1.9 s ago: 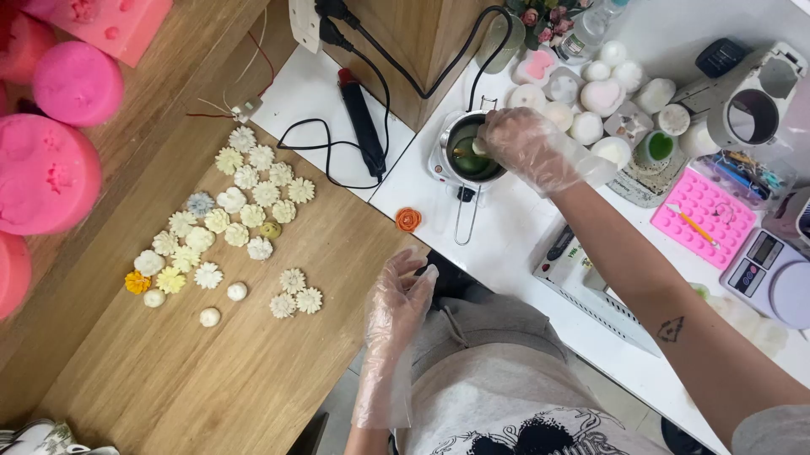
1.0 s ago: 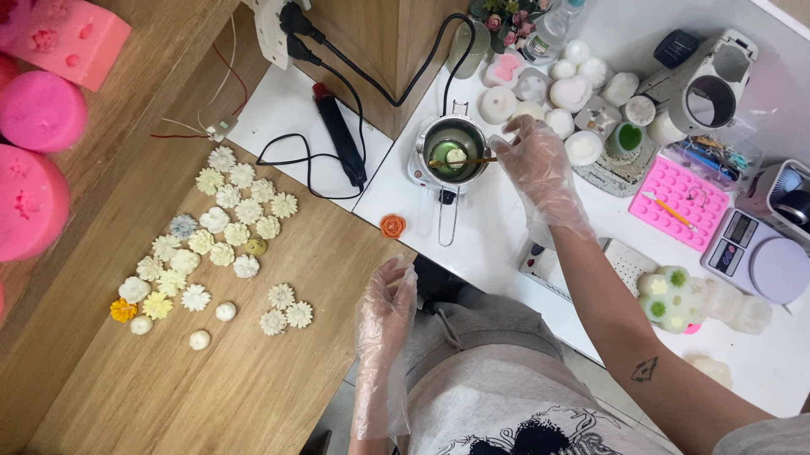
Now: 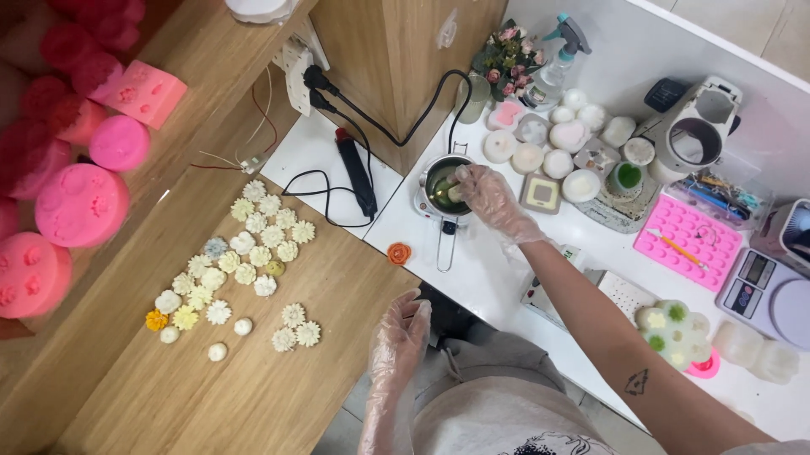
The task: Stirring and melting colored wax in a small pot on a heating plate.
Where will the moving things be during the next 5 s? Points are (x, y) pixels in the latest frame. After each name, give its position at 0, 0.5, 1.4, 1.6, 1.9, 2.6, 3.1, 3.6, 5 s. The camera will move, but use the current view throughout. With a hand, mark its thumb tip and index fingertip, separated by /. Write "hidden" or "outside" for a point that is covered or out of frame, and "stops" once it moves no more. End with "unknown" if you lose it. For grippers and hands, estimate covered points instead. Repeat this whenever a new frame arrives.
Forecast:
gold metal spoon: (449, 186) (487, 187) (486, 187) (483, 189) (478, 191) (472, 187) (468, 186) (468, 195) (472, 191)
left hand: (425, 309)/(415, 293) (470, 311)/(454, 297) (461, 281)/(440, 262) (452, 275)/(433, 256) (453, 270)/(436, 256) (446, 250)/(456, 254) (441, 248)/(450, 252) stops
right hand: (461, 176)/(462, 186) (502, 168)/(503, 175) (493, 185)/(494, 185) (489, 185)/(496, 185) (488, 184)/(493, 188) (480, 179)/(487, 184) (471, 185)/(477, 180) (472, 190)/(482, 189) (474, 184)/(481, 191)

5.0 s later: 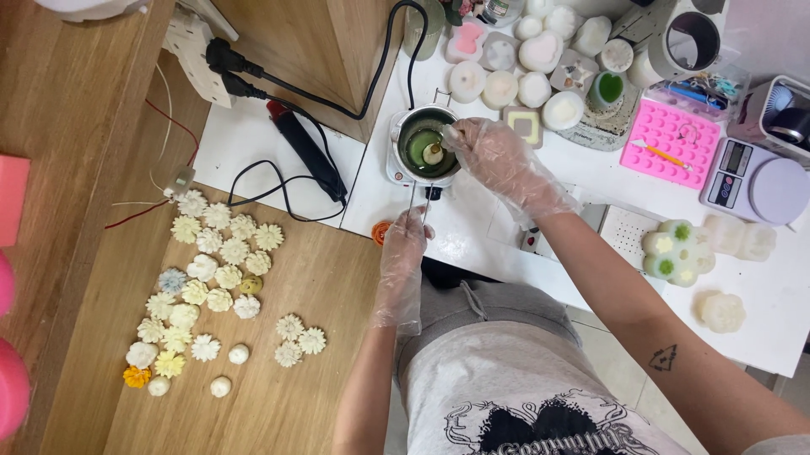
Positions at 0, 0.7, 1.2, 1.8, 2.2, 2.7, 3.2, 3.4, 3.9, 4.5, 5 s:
gold metal spoon: (444, 143) (456, 132) (449, 154) (466, 138) (455, 146) (464, 130) (449, 139) (456, 145) (447, 148) (445, 135) (461, 141)
right hand: (445, 135)/(454, 139) (472, 107)/(469, 128) (474, 129)/(464, 151) (512, 116)/(495, 134) (486, 134)/(476, 145) (487, 120)/(478, 127) (482, 120)/(470, 132) (494, 123)/(480, 138) (470, 140)/(463, 150) (476, 114)/(462, 129) (494, 122)/(478, 138)

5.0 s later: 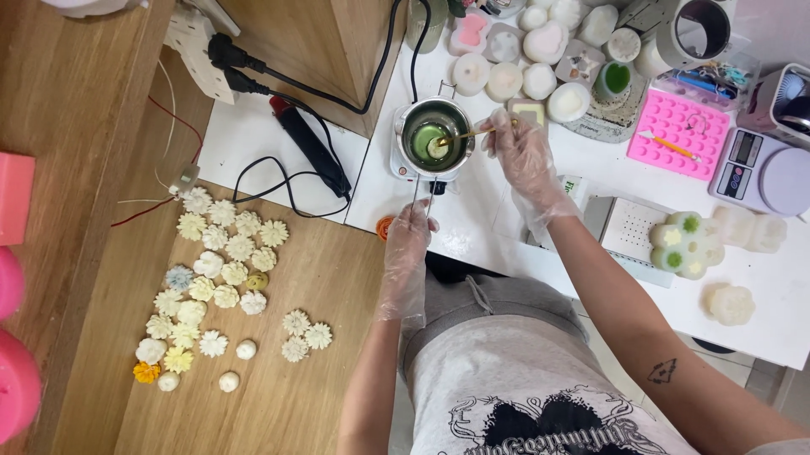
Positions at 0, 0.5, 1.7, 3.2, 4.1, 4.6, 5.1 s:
gold metal spoon: (464, 135) (461, 123) (459, 121) (461, 131) (459, 128) (446, 127) (450, 142)
right hand: (498, 115)/(482, 132) (478, 110)/(471, 120) (479, 111)/(471, 122) (495, 110)/(480, 124) (481, 117)/(477, 125) (472, 128)/(466, 131) (462, 133)/(461, 142)

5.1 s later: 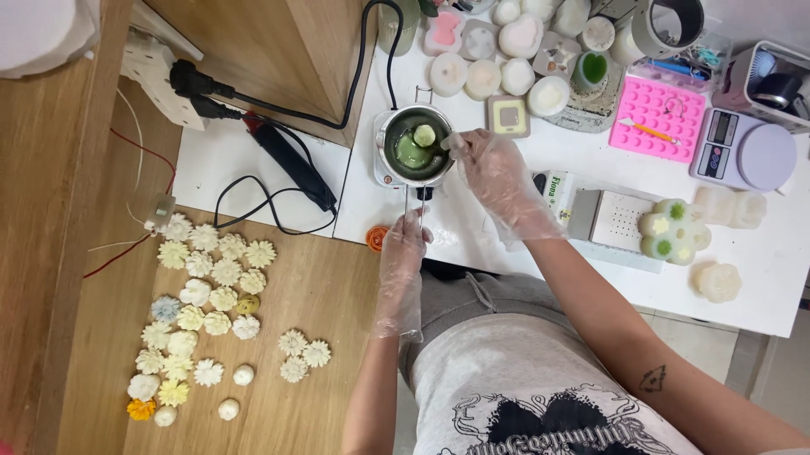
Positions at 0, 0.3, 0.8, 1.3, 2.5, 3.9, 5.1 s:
gold metal spoon: (439, 149) (426, 146) (436, 140) (432, 134) (440, 140) (465, 142) (506, 123)
small steel melting pot: (418, 144) (419, 145) (418, 144) (416, 142) (420, 142) (429, 147) (478, 115)
left hand: (414, 211)/(428, 212) (412, 211)/(424, 210) (410, 210)/(424, 210) (407, 210)/(420, 210) (408, 212)/(418, 208) (419, 226)/(413, 221) (702, 202)/(655, 173)
right hand: (451, 140)/(451, 148) (433, 149)/(434, 152) (444, 131)/(447, 141) (439, 131)/(451, 143) (446, 136)/(457, 148) (490, 146)/(494, 136) (789, 267)/(772, 252)

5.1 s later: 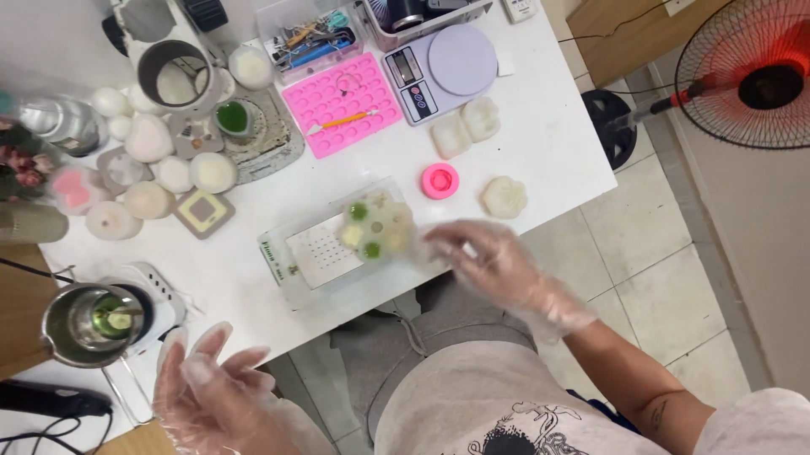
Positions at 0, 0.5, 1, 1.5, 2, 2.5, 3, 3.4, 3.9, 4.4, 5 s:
translucent square silicone mold: (451, 135) (451, 135) (452, 137) (460, 126) (570, 165) (524, 212) (427, 146) (423, 152) stops
translucent white scalloped silicone mold: (481, 119) (481, 119) (481, 119) (481, 119) (481, 119) (481, 119) (481, 119) (481, 119) (495, 130) (510, 120) (502, 267)
right hand: (438, 251)/(424, 242) (501, 154)/(491, 96) (466, 162)/(447, 113) (475, 147)/(458, 102) (590, 207)/(582, 94) (537, 249)/(497, 181) (434, 167)/(423, 123) (473, 125)/(472, 84) (501, 154)/(502, 103) (513, 150)/(514, 96) (509, 334)/(535, 206)

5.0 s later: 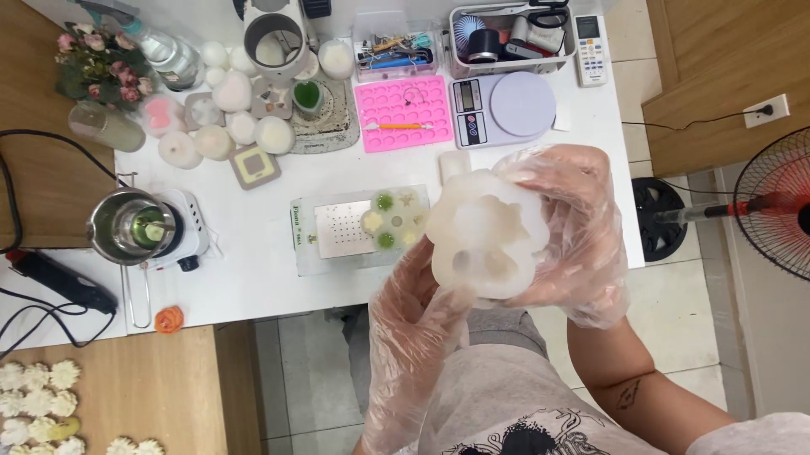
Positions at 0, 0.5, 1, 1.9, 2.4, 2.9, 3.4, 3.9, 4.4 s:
translucent white scalloped silicone mold: (487, 235) (302, 271) (309, 219) (331, 206) (335, 211) (346, 206) (346, 206) (346, 206) hidden
cream flower silicone mold: (536, 230) (536, 230) (536, 230) (536, 230) (536, 230) (533, 224) (566, 194) (527, 105) (218, 287)
left hand: (469, 286)/(432, 225) (318, 293)/(314, 273) (320, 243)/(308, 232) (333, 234)/(313, 221) (333, 236)/(314, 226) (314, 253)/(292, 246) (278, 279)/(271, 277) (294, 313)/(290, 306) (254, 403)/(248, 399)
right hand: (477, 297)/(526, 180) (350, 337)/(348, 264) (384, 334)/(388, 283) (431, 307)/(439, 262) (488, 271)/(510, 231) (510, 237)/(550, 205) (545, 205)/(581, 180) (552, 98)/(526, 80) (219, 291)/(195, 258)

